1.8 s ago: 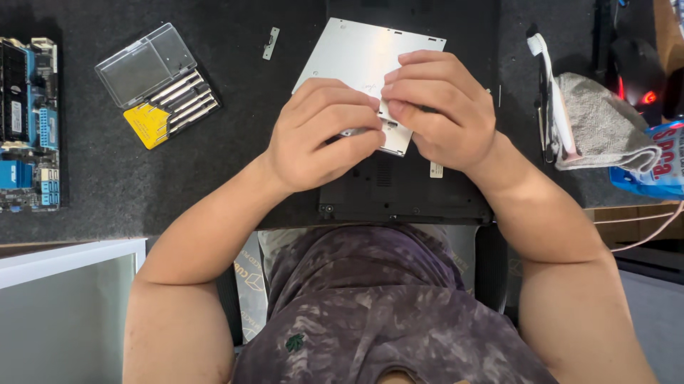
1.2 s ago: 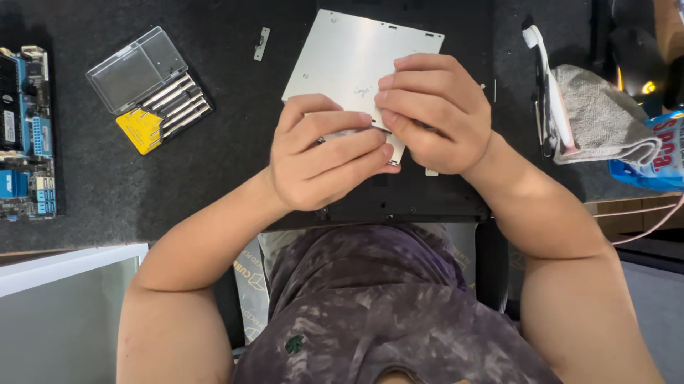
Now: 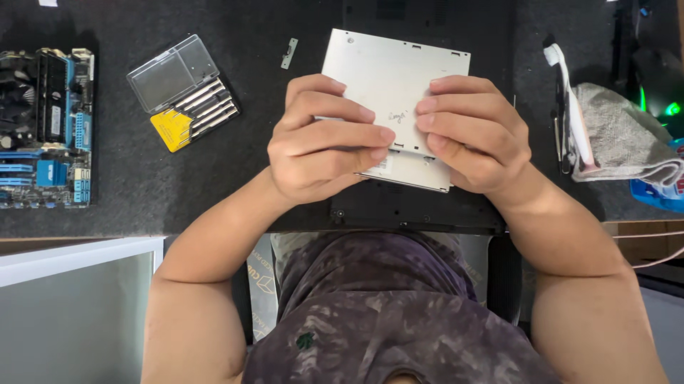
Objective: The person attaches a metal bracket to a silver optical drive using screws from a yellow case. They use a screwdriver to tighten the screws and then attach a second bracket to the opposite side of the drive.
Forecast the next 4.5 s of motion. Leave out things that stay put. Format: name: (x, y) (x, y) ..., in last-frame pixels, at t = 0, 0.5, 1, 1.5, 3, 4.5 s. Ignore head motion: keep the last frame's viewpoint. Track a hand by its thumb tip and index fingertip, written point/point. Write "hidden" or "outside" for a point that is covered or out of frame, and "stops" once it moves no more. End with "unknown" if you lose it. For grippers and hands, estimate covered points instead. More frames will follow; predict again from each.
silver optical drive: (393, 109) (386, 122) (379, 103) (381, 110) (395, 108) (343, 72)
left hand: (386, 146)/(382, 154) (387, 140)/(371, 121) (350, 86)/(341, 86) (372, 98)/(380, 78) (390, 128)/(395, 103) (303, 39)/(315, 46)
right hand: (426, 125)/(430, 137) (406, 135)/(414, 114) (393, 143)/(397, 81) (409, 83)/(413, 61) (407, 122)/(420, 97) (395, 99)/(409, 43)

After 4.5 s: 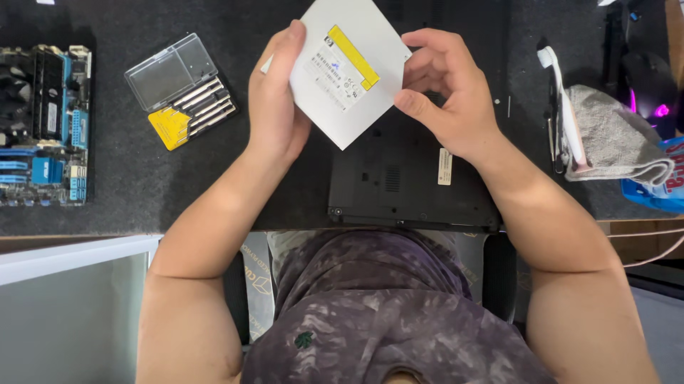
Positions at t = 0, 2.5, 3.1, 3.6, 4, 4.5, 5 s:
silver optical drive: (342, 70) (6, 18) (69, 16) (100, 18) (128, 20) (138, 26) (149, 26)
yellow screwdriver case with clear lid: (181, 92) (181, 92) (195, 97) (232, 115) (239, 120) stops
left hand: (304, 37)/(315, 44) outside outside/(52, 8) (32, 13)/(84, 2) (59, 22)/outside (78, 30)/(124, 5) (81, 26)/(141, 1)
right hand: (394, 97)/(407, 42) (421, 52)/(422, 41) (258, 149)/(240, 113) (292, 193)/(267, 155) (326, 139)/(315, 114) (322, 144)/(314, 127) (315, 145)/(313, 134)

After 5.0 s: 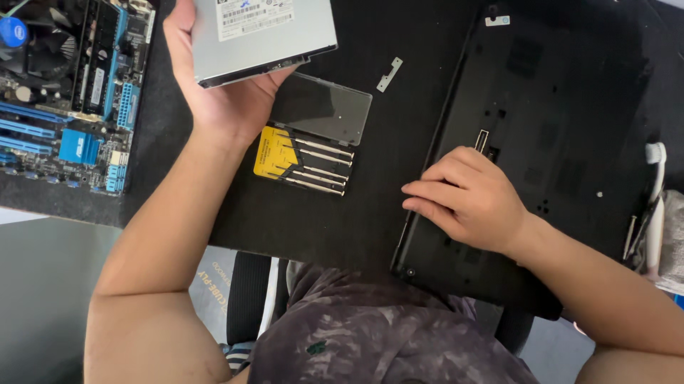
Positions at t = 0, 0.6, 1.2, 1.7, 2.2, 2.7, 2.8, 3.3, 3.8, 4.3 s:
silver optical drive: (263, 30) (275, 25) (298, 38) (483, 161) (506, 191) (502, 197) stops
left hand: (183, 14)/outside (201, 9)/outside (232, 20)/outside (469, 133)/(485, 123) (495, 190)/(476, 107) (335, 99)/(337, 97) (337, 109)/(338, 113) (340, 110)/(336, 112) (368, 126)/(369, 124) (506, 158)/(507, 158)
right hand: (406, 202)/(405, 189) (403, 202)/(406, 192) (410, 207)/(405, 191) (466, 237)/(533, 131) (486, 262)/(519, 161) (539, 249)/(555, 156) (540, 244)/(559, 158) (540, 241)/(553, 161) (558, 232)/(579, 153) (571, 177)/(581, 157)

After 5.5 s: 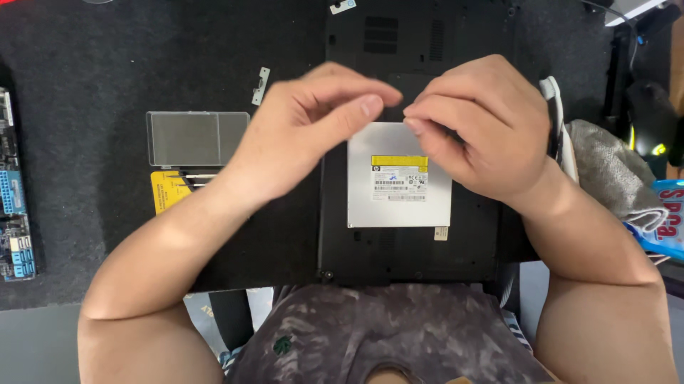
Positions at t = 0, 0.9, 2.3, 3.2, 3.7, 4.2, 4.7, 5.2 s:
left hand: (377, 108)/(396, 98) (332, 105)/(332, 108) (235, 150)/(235, 158) (233, 131)/(231, 141) (247, 144)/(246, 147) (222, 124)/(216, 128) (226, 133)/(224, 138) (245, 142)/(240, 142)
right hand: (414, 108)/(410, 113) (375, 132)/(372, 131) (380, 116)/(377, 113) (378, 121)/(377, 113) stops

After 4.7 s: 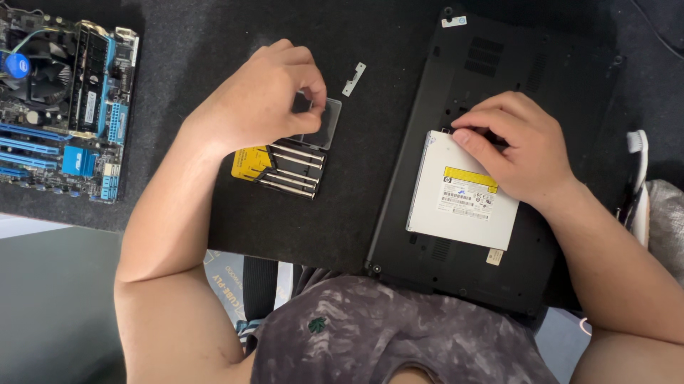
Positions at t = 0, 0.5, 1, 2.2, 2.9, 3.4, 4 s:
tiny screw: hidden (342, 118) (395, 136) hidden hidden (481, 178) hidden
left hand: (318, 112)/(315, 116) (337, 123)/(334, 122) (390, 138)/(386, 137) (486, 165)/(496, 160) (473, 169)/(480, 166) (478, 177)/(482, 179) (475, 182)/(474, 179)
right hand: (459, 131)/(457, 123) (459, 131)/(455, 124) (459, 143)/(458, 139) (496, 160)/(487, 189) (469, 186)/(472, 184) (475, 173)/(484, 175) (486, 167)/(489, 183)

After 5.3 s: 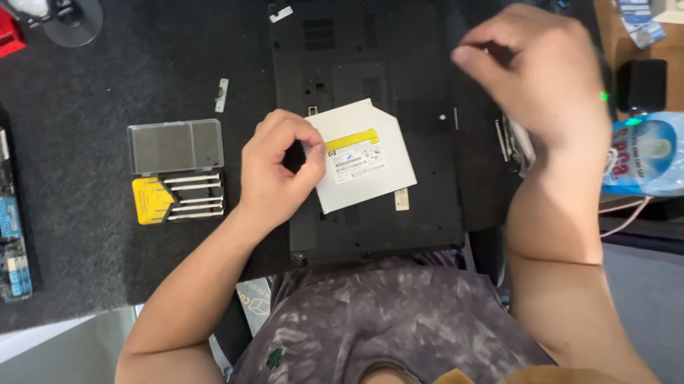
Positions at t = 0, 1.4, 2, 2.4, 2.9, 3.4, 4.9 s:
thin metal precision screwdriver: (501, 140) hidden (351, 129) (366, 124) (361, 131) (352, 128) (362, 143)
left hand: (317, 145)/(315, 152) (311, 139)/(310, 148) (329, 148)/(325, 149) (318, 140)/(315, 142) (315, 140)/(314, 138) (329, 155)/(328, 150) (315, 149)/(319, 149)
right hand: (458, 49)/(464, 48) (489, 128)/(503, 125) (359, 111)/(357, 104) (368, 118)/(377, 115) (362, 129)/(375, 121) (383, 100)/(391, 101) (358, 140)/(356, 142)

